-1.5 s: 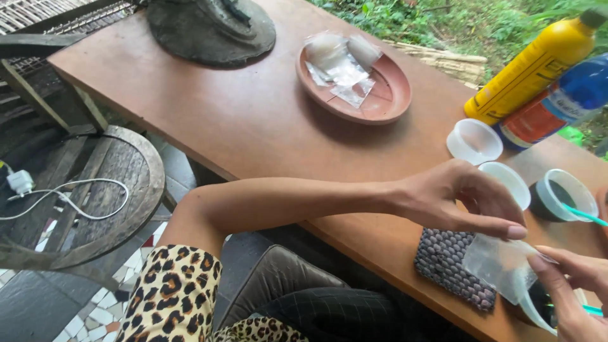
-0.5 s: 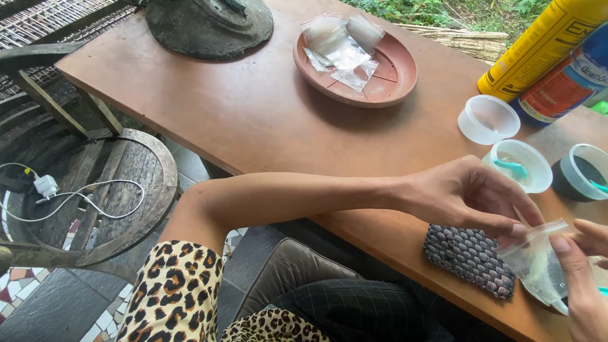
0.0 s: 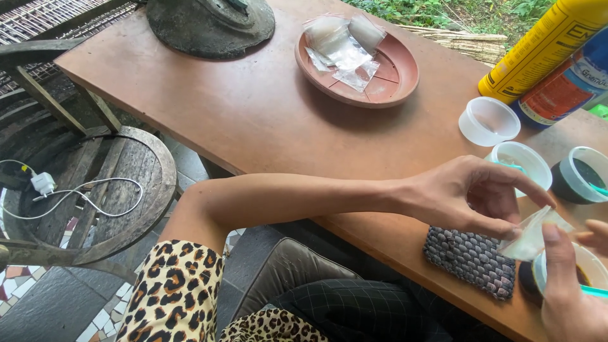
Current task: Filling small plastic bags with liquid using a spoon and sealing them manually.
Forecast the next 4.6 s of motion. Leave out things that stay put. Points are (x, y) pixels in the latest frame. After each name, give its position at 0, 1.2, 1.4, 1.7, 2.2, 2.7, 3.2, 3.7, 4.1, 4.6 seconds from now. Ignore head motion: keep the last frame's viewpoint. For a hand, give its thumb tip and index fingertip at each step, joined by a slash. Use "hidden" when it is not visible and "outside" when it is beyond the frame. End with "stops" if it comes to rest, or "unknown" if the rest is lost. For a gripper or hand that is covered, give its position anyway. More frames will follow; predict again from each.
small clear zip bag: (532, 236) (510, 219) (508, 224) (516, 232) (516, 236) (521, 237) (535, 193) (538, 174) (527, 181) (522, 180)
left hand: (520, 235)/(554, 210) (503, 235)/(550, 216) (497, 237)/(551, 216) (501, 235)/(546, 223) (506, 266)/(564, 213) (513, 262)/(549, 227) (529, 226)/(558, 160) (531, 193)/(526, 180) (530, 162)/(519, 162) (525, 159)/(515, 162)
right hand: (547, 223)/(575, 229) (517, 227)/(521, 220) (518, 226)/(523, 220) (539, 230)/(544, 228) (540, 233)/(544, 236) (547, 234)/(553, 235) (562, 227)/(578, 221) (549, 207)/(567, 207) (535, 205)/(553, 211) (550, 212)/(548, 214)

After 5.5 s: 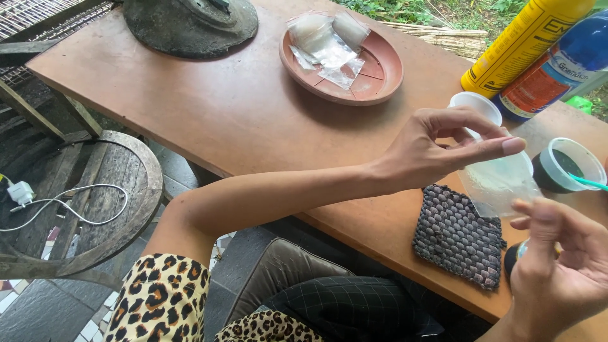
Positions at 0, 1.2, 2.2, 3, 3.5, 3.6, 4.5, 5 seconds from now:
small clear zip bag: (500, 182) (505, 170) (502, 181) (492, 170) (492, 164) (493, 162) (492, 227) (497, 213)
left hand: (511, 150)/(506, 151) (501, 132)/(502, 133) (504, 149)/(500, 153) (498, 156)/(494, 148) (501, 169)/(498, 159) (503, 176)/(504, 155) (494, 245)/(554, 217) (497, 256)/(542, 171)
right hand: (532, 193)/(542, 197) (515, 194)/(526, 201) (510, 194)/(528, 197) (506, 196)/(515, 198) (497, 206)/(505, 205) (499, 204)/(516, 203) (523, 210)/(535, 218) (529, 203)/(537, 207)

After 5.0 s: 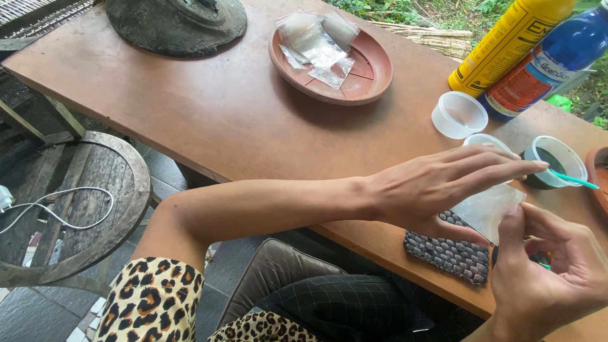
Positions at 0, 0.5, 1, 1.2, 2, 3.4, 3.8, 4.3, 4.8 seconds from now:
small clear zip bag: (488, 209) (489, 210) (485, 209) (482, 205) (478, 198) (491, 203) (493, 205) (537, 208) (539, 233)
left hand: (489, 250)/(532, 167) (487, 244)/(521, 190) (487, 226)/(517, 200) (486, 220)/(514, 199) (491, 202)/(491, 197) (492, 220)/(510, 180) (496, 220)/(515, 179) (534, 210)/(552, 167) (531, 212)/(533, 190)
right hand: (519, 198)/(526, 202) (521, 198)/(527, 200) (512, 196)/(526, 199) (508, 198)/(524, 196) (521, 202)/(522, 192) (517, 209)/(527, 192) (519, 210)/(527, 191) (572, 217)/(576, 195) outside

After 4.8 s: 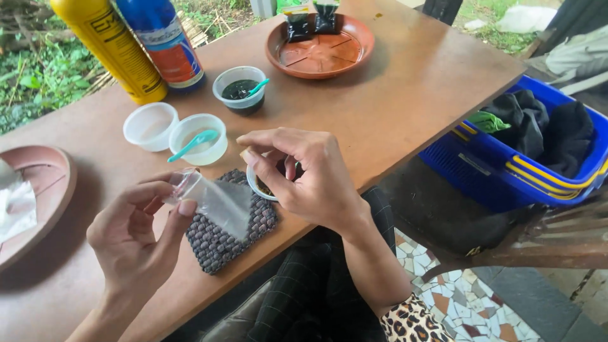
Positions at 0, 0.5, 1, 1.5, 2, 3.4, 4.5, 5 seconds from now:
small clear zip bag: (215, 202) (237, 176) (248, 189) (235, 189) (233, 186) (209, 197) (217, 201) (212, 200)
teal-green plastic spoon: (287, 169) (287, 169) (287, 169) (287, 169) (287, 169) (287, 167) (264, 169) (268, 158)
left hand: (187, 203)/(172, 189) (224, 203)/(214, 195) (244, 223)/(236, 217) (245, 218)/(229, 204) (250, 203)/(217, 176) (225, 202)/(221, 184) (235, 207)/(222, 176) (235, 207)/(221, 166)
right hand: (248, 157)/(239, 145) (270, 154)/(262, 146) (268, 154)/(265, 148) (295, 121)/(293, 116) (287, 132)/(286, 126) (279, 158)/(286, 156) (254, 160)/(258, 161) (264, 142)/(270, 148)

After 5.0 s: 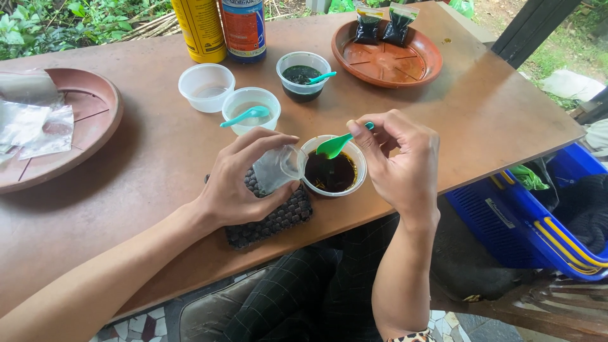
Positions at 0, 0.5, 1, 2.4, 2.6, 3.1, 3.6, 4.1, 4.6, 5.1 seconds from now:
teal-green plastic spoon: (343, 141) (351, 131) (348, 132) (348, 131) (348, 131) (348, 130) (346, 130) (348, 137) (346, 140) (351, 143)
left hand: (298, 182)/(299, 136) (300, 186)/(293, 133) (297, 181)/(290, 136) (295, 180)/(298, 152) (296, 179)/(298, 142) (298, 182)/(291, 141) (299, 177)/(292, 137) (297, 178)/(296, 143) (296, 178)/(290, 133) (302, 184)/(294, 132)
right hand: (351, 123)/(353, 130) (371, 107)/(366, 118) (369, 106)/(364, 119) (370, 103)/(363, 116) (370, 103)/(363, 116) (370, 101)/(363, 114) (368, 100)/(361, 114) (370, 101)/(362, 118) (360, 106)/(354, 124) (368, 106)/(363, 122)

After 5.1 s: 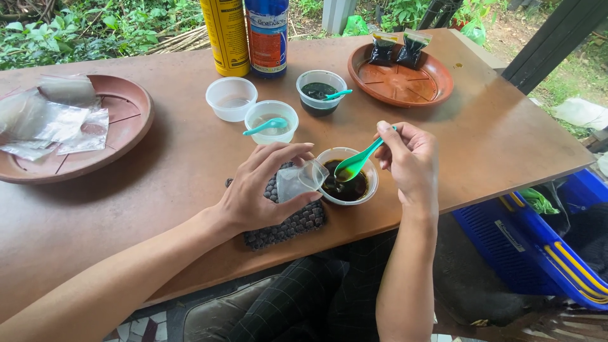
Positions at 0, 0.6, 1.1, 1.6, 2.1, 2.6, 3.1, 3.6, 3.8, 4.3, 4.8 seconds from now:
teal-green plastic spoon: (364, 156) (372, 150) (355, 156) (338, 160) (366, 147) (360, 150) (361, 157) (369, 155) (369, 153) (336, 161) (372, 145)
left hand: (316, 191)/(312, 142) (324, 197)/(314, 135) (320, 197)/(307, 133) (316, 193)/(302, 130) (316, 193)/(302, 128) (317, 197)/(303, 131) stops
right hand: (381, 123)/(375, 137) (398, 119)/(390, 135) (380, 124)/(372, 143) (363, 140)/(355, 146) (392, 117)/(382, 132) (378, 119)/(370, 136) (375, 123)/(368, 140) (392, 126)/(385, 140) (393, 125)/(384, 140) (357, 140)/(352, 150) (420, 124)/(399, 133)

